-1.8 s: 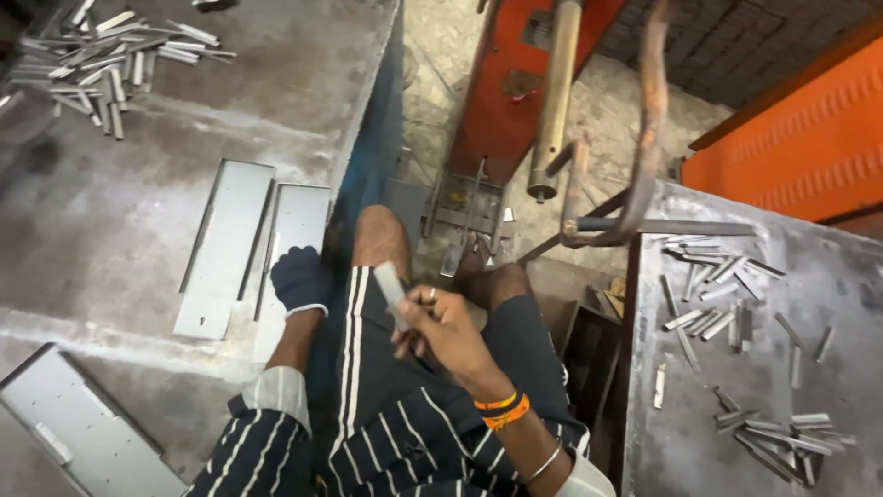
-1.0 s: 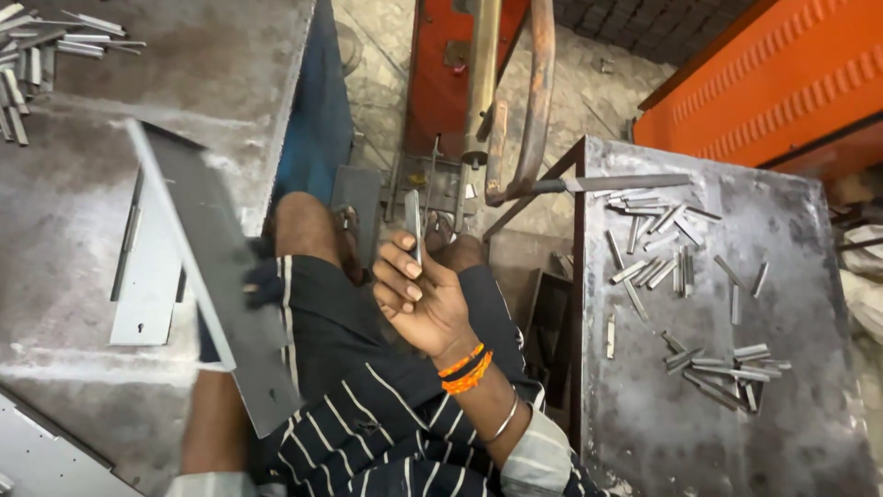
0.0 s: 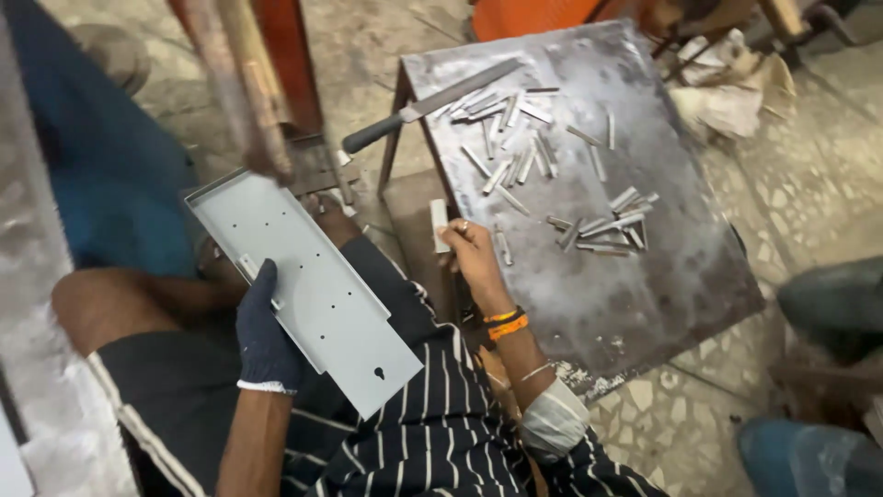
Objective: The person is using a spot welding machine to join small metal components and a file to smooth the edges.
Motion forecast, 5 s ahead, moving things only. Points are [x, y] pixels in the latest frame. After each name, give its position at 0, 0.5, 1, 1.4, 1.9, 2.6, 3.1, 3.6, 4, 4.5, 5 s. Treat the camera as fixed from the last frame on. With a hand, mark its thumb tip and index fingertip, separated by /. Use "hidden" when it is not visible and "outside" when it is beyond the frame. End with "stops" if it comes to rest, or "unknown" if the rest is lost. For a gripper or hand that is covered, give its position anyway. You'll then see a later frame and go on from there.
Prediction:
grey sheet metal tray: [304, 290] [361, 287] [327, 289] [316, 290] [293, 297] [278, 304] [275, 279] [279, 279] [298, 290] [275, 255] [251, 215]
flat metal spacer bar: [440, 226] [493, 172] [477, 157] [464, 160] [330, 275] [342, 278] [347, 245] [347, 241] [352, 249] [354, 248] [331, 220]
small metal channel strip: [476, 162] [476, 162] [471, 159] [421, 190] [287, 271] [277, 263] [285, 218] [287, 217] [292, 226] [293, 212] [233, 151]
left hand: [268, 268]/[290, 256] [333, 269]/[345, 261] [299, 277]/[310, 267] [290, 280]/[301, 268] [300, 310]/[307, 289] [302, 324]/[297, 301] [288, 289]/[288, 259] [291, 287]/[291, 264] [300, 292]/[301, 268] [276, 256]/[271, 223] [242, 205]/[238, 179]
right hand: [442, 229]/[439, 239] [496, 182]/[503, 179] [478, 165]/[489, 163] [464, 171]/[472, 172] [315, 279]/[322, 270] [324, 275]/[326, 244] [324, 239]/[328, 213] [323, 233]/[330, 218] [329, 237]/[360, 259] [327, 240]/[346, 211] [318, 223]/[308, 178]

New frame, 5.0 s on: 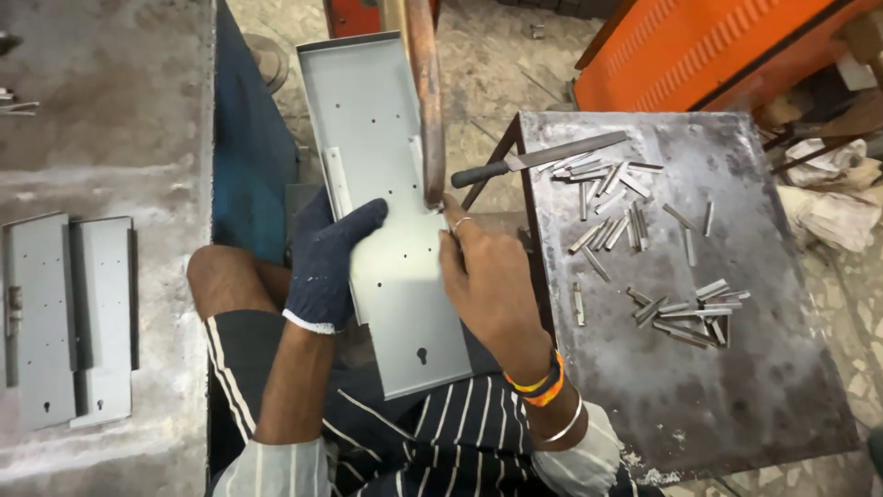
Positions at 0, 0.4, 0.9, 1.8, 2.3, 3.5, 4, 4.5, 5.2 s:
grey sheet metal tray: [385, 217] [392, 219] [379, 272] outside outside outside outside outside hidden
grey sheet metal tray with burn mark: [39, 320] [39, 320] [39, 320] [39, 320] [39, 320] [121, 345] [124, 307] [132, 320] [377, 285]
flat metal spacer bar: [450, 235] [455, 237] [448, 288] [244, 421] [276, 284] [297, 274] [293, 271] [335, 258] [526, 261]
small metal channel strip: [418, 166] [425, 168] [421, 226] hidden hidden hidden hidden hidden hidden
left hand: [379, 208]/[377, 186] [385, 220]/[383, 197] [374, 264]/[375, 241] outside [68, 441]/[51, 437] [175, 341]/[163, 350] [139, 311]/[115, 328] [86, 238]/[112, 206] [341, 273]/[360, 260]
right hand: [440, 235]/[439, 196] [447, 247]/[458, 252] [425, 281]/[457, 285] [258, 434]/[283, 430] [294, 282]/[290, 311] [313, 269]/[306, 298] [312, 270]/[300, 298] [347, 257]/[333, 277] [530, 269]/[531, 267]

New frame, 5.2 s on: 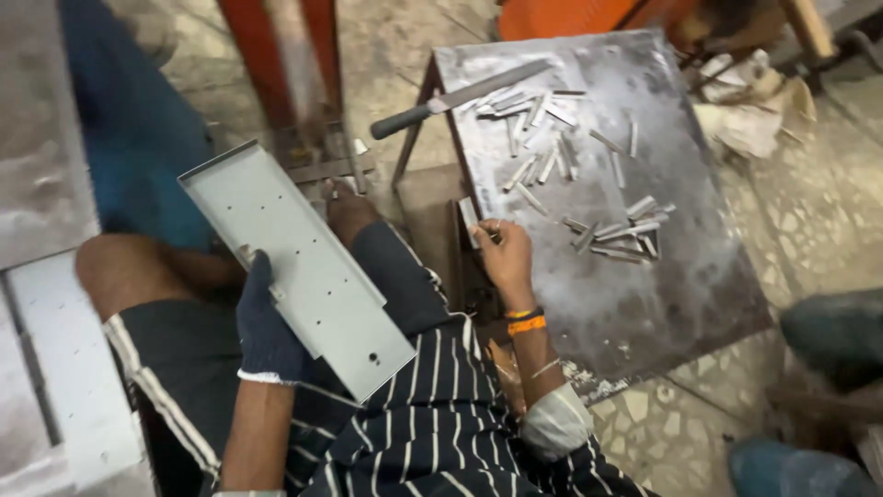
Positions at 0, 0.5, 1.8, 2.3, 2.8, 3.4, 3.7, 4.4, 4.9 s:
grey sheet metal tray with burn mark: [297, 269] [306, 269] [343, 266] [323, 260] [318, 282] [318, 263] [329, 247] [334, 243] [337, 215]
flat metal spacer bar: [469, 221] [544, 206] [534, 191] [382, 229] [376, 254] [387, 250] [395, 214] [397, 207] [406, 199]
small metal channel strip: [533, 200] hidden [540, 202] [476, 214] [337, 242] [346, 224] [356, 186] [364, 186] [373, 159]
left hand: [262, 260]/[284, 242] [267, 260]/[284, 247] [312, 251]/[326, 240] [310, 263]/[318, 252] [319, 298]/[325, 289] [318, 282]/[325, 272] [332, 246]/[326, 212] [326, 235]/[329, 213] [330, 207]/[333, 186]
right hand: [474, 228]/[476, 226] [546, 202]/[552, 200] [530, 202]/[542, 203] [393, 243]/[399, 238] [366, 256]/[384, 222] [370, 246]/[366, 204] [376, 214]/[378, 177] [377, 209]/[382, 180] [385, 197]/[390, 184]

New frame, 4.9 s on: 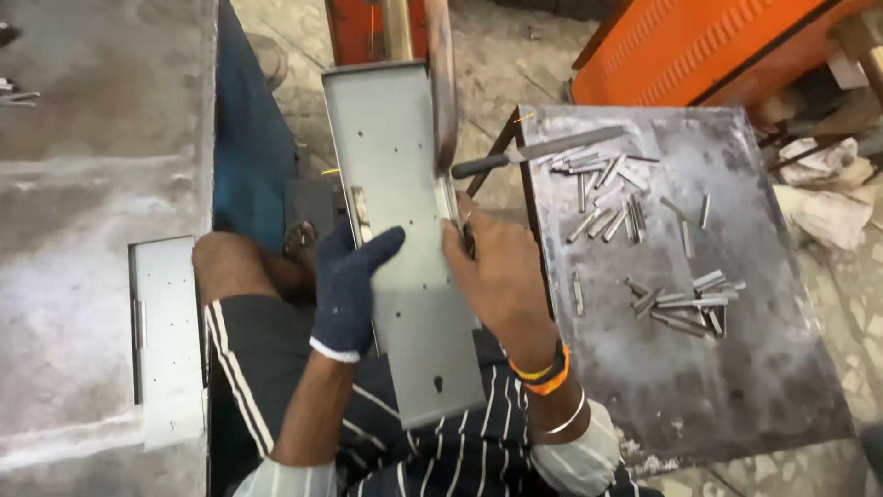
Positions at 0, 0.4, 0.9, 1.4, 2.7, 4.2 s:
grey sheet metal tray with burn mark: [403, 243] [379, 200] [388, 189] [375, 219] outside hidden
grey sheet metal tray: [167, 341] [167, 341] [167, 341] [167, 341] [167, 341] [384, 281]
flat metal spacer bar: [464, 235] [448, 229] [448, 240] [447, 252] [284, 363] [494, 274]
small metal channel strip: [444, 197] [414, 154] [414, 170] [415, 186] hidden hidden
left hand: [396, 235]/[399, 217] [369, 183]/[367, 165] [379, 166]/[380, 156] [364, 221]/[364, 192] [107, 455]/[11, 487] [379, 270]/[375, 257]
right hand: [446, 231]/[450, 220] [436, 226]/[442, 205] [438, 220]/[449, 219] [430, 242]/[447, 247] [299, 364]/[296, 364] [474, 283]/[483, 269]

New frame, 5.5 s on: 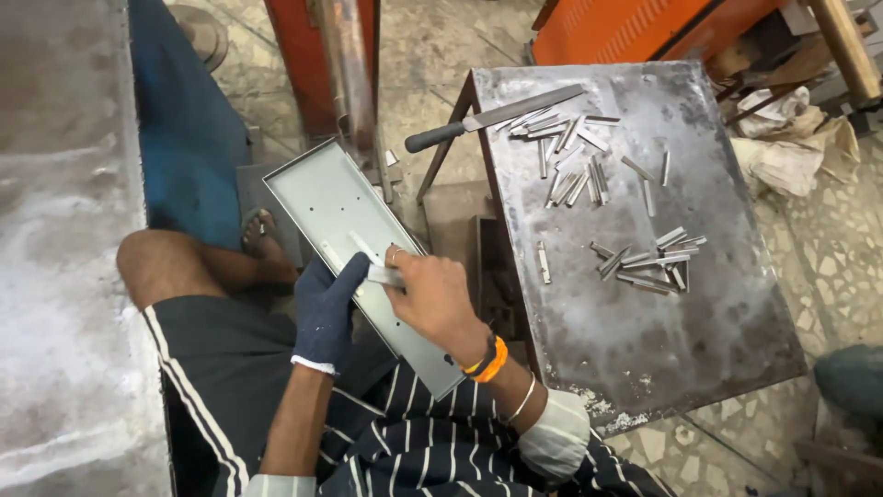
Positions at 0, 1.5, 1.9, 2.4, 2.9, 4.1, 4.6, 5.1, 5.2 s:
grey sheet metal tray: [364, 265] [336, 257] [345, 243] [345, 250] [333, 212] [331, 200] [126, 364] hidden hidden
flat metal spacer bar: [385, 276] [403, 251] [408, 221] [403, 229] [405, 236] [399, 238] [216, 363] [278, 329] [294, 305]
small metal channel strip: [364, 248] [375, 212] [383, 186] [381, 196] [378, 175] [374, 175] hidden hidden hidden
left hand: [361, 263]/[362, 249] [339, 269]/[326, 235] [339, 230]/[331, 201] [333, 237]/[327, 213] [323, 188]/[310, 153] [315, 190]/[305, 153] [109, 365]/[88, 358] outside [51, 376]/[61, 362]
right hand: [382, 286]/[391, 268] [388, 248]/[395, 213] [390, 220]/[399, 185] [386, 222]/[398, 195] [392, 228]/[392, 168] [382, 235]/[391, 199] [234, 371]/[255, 367] [283, 335]/[295, 341] [298, 310]/[307, 319]

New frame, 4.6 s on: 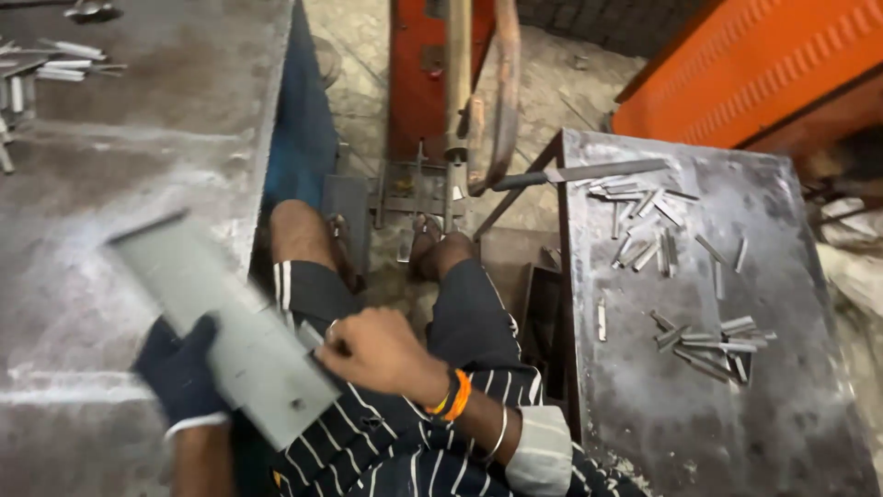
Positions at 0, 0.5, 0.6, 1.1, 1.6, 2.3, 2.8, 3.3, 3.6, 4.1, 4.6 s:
flat metal spacer bar: [312, 338] [362, 321] [379, 302] [440, 256] [419, 245] [459, 149] hidden hidden hidden hidden hidden
flat file with black handle: [579, 173] [579, 173] [579, 173] [579, 173] [579, 199] [512, 212] [490, 185] [493, 207] [493, 226] [491, 254] [486, 214]
left hand: [211, 323]/[196, 313] [99, 351]/[107, 339] [159, 323]/[168, 313] [445, 227]/[450, 218] [423, 225]/[427, 206] [469, 104]/[483, 108] [448, 122]/[456, 136] [475, 90]/[478, 117] [481, 114]/[480, 141] [478, 129]/[492, 145] [411, 149]/[415, 158]
right hand: [326, 349]/[340, 349] [366, 327]/[373, 335] [382, 307]/[386, 317] [493, 233]/[489, 246] [536, 198]/[542, 198] [499, 308]/[488, 274] [583, 307]/[576, 264] [496, 304]/[478, 287] [479, 308]/[465, 324] [478, 319]/[464, 334] [588, 299]/[587, 265]

